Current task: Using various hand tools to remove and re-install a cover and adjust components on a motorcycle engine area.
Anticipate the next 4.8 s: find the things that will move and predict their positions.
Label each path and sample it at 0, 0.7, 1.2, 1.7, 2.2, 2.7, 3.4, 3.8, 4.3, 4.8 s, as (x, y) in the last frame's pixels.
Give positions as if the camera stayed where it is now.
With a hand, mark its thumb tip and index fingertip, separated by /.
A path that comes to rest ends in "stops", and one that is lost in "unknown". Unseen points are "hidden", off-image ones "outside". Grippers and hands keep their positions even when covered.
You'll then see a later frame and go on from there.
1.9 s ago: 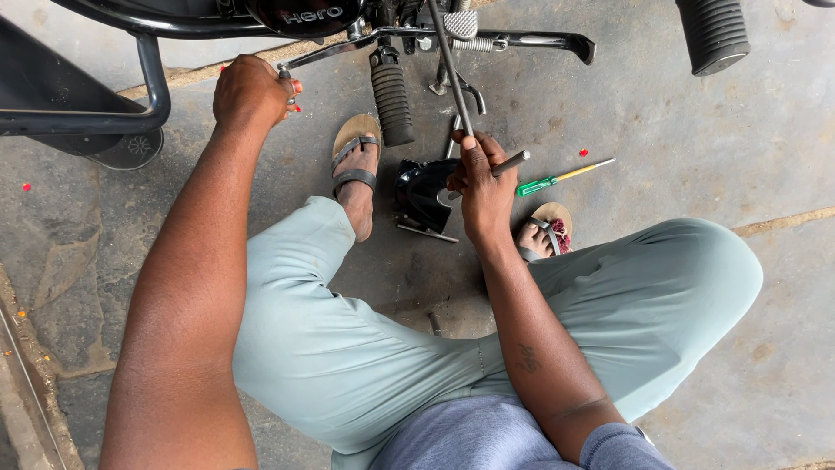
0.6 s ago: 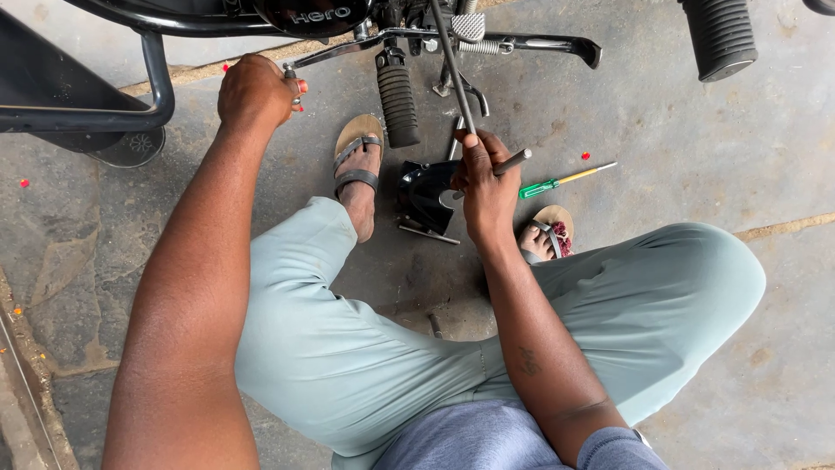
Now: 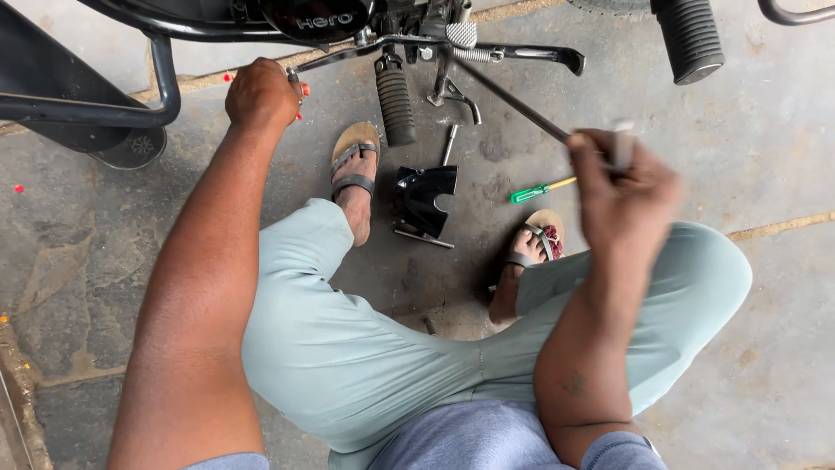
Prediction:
steel T-handle socket wrench: (528, 114) (484, 266) (470, 255) (478, 252) (477, 251) (473, 249) (479, 258) stops
left hand: (306, 85)/(280, 92) (304, 85)/(283, 95) (300, 86)/(287, 100) (300, 89)/(291, 105) (298, 87)/(288, 104) (299, 84)/(289, 101) (296, 93)/(287, 111) (300, 98)/(291, 114) (311, 91)/(303, 106) (304, 92)/(297, 109)
right hand: (571, 140)/(578, 139) (468, 245)/(484, 245) (492, 221)/(487, 216) (488, 214)/(488, 208) (479, 217)/(501, 194) (468, 208)/(487, 195) (578, 24)/(575, 15) (572, 22)/(570, 29) (634, 20)/(652, 3) (521, 173)/(545, 164)

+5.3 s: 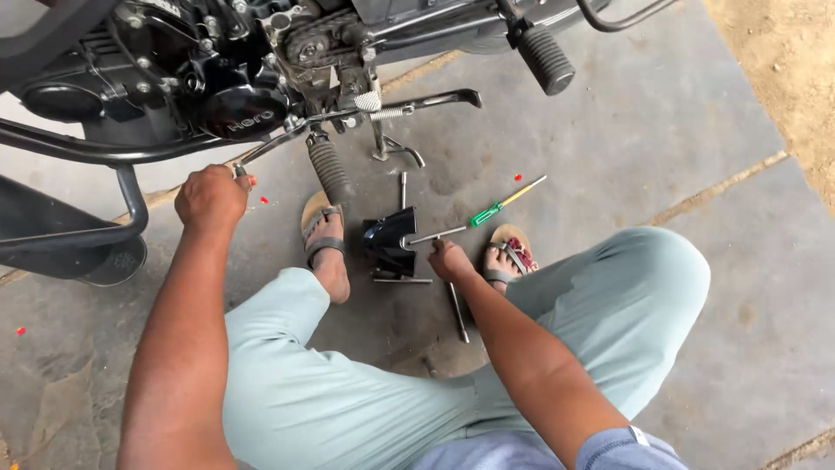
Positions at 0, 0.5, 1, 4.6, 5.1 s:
left hand: (255, 173)/(234, 185) (249, 188)/(224, 184) (246, 197)/(222, 189) unknown
right hand: (428, 253)/(434, 243) (436, 248)/(440, 236) (433, 249)/(436, 237) (417, 246)/(418, 237) (423, 239)/(421, 230)

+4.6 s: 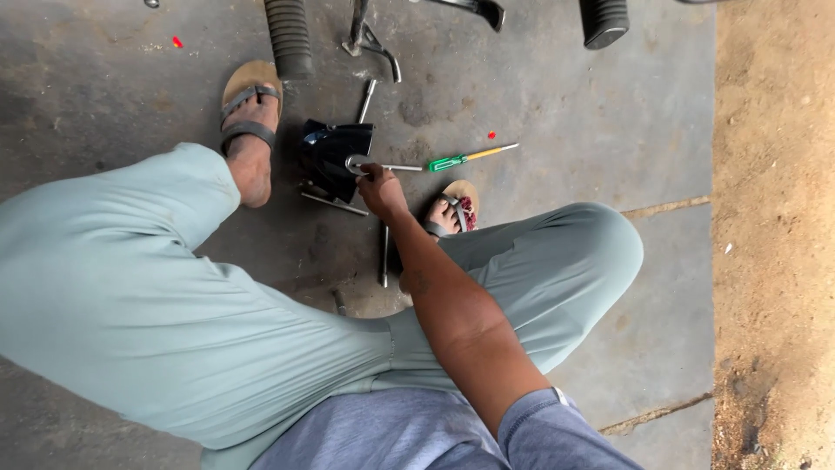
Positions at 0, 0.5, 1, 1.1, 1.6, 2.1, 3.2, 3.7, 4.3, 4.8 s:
glossy black sprocket cover: (334, 158) (334, 158) (334, 158) (334, 158) (334, 158) (339, 162) (341, 170) (338, 150) outside outside
right hand: (359, 178)/(362, 168) (368, 172)/(368, 161) (403, 173)/(406, 169) (402, 176)/(404, 173) (343, 179)/(359, 178) (350, 183)/(361, 180) (372, 155)/(374, 172) (354, 122)/(369, 131) outside outside

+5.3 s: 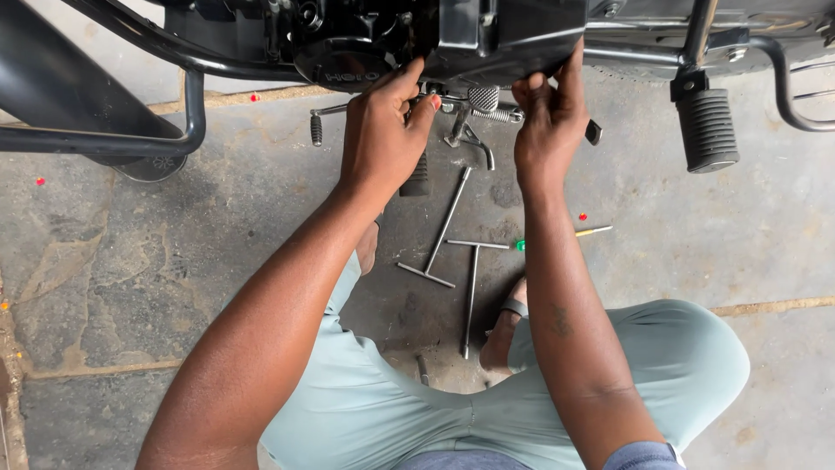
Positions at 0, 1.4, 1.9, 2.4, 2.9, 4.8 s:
glossy black sprocket cover: (506, 35) (472, 47) (476, 43) (478, 39) (481, 34) hidden
left hand: (437, 96)/(420, 58) (423, 52)/(419, 68) (419, 50)/(409, 51) (444, 80)/outside (444, 69)/outside unknown
right hand: (538, 79)/(579, 36) (525, 42)/(559, 4) (508, 80)/(483, 83) (531, 69)/(485, 82) (520, 67)/(490, 77) (514, 263)/(515, 264)

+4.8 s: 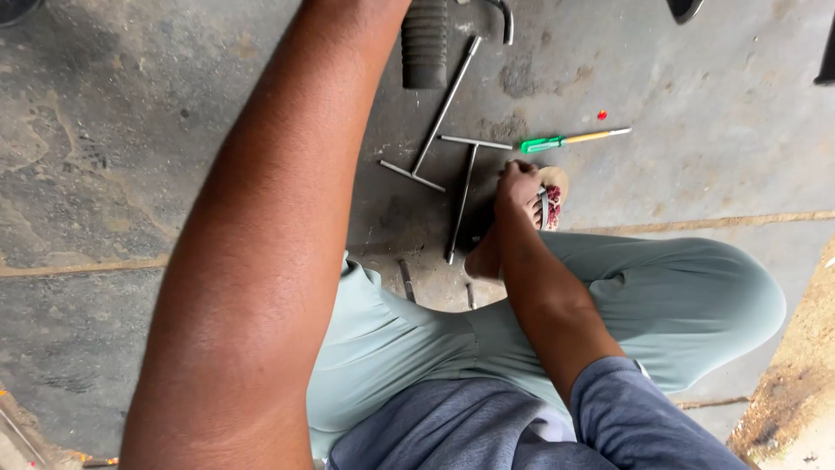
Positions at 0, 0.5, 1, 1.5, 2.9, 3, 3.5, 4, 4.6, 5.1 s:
steel T-handle socket wrench: (446, 106) (446, 106) (442, 91) (438, 94) hidden hidden hidden (795, 63) (529, 13) outside
right hand: (511, 159)/(511, 160) (457, 147)/(461, 146) (411, 153)/(424, 157) (424, 150)/(428, 152) (534, 165)/(525, 135) (541, 160)/(512, 133) (502, 146)/(479, 117) (451, 171)/(434, 152) (450, 159)/(425, 133) (399, 100)/(387, 93)

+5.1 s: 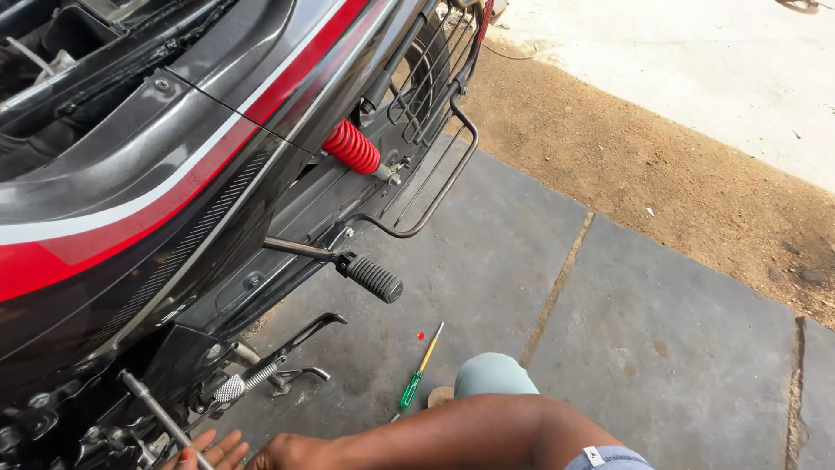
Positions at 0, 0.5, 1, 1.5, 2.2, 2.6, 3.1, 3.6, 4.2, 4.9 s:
steel T-handle socket wrench: (189, 444) (188, 447) (226, 450) (217, 449) (210, 438) (205, 431) (196, 435) (201, 434) (219, 437) (273, 437)
right hand: outside outside outside outside outside outside/(252, 467) outside outside outside outside

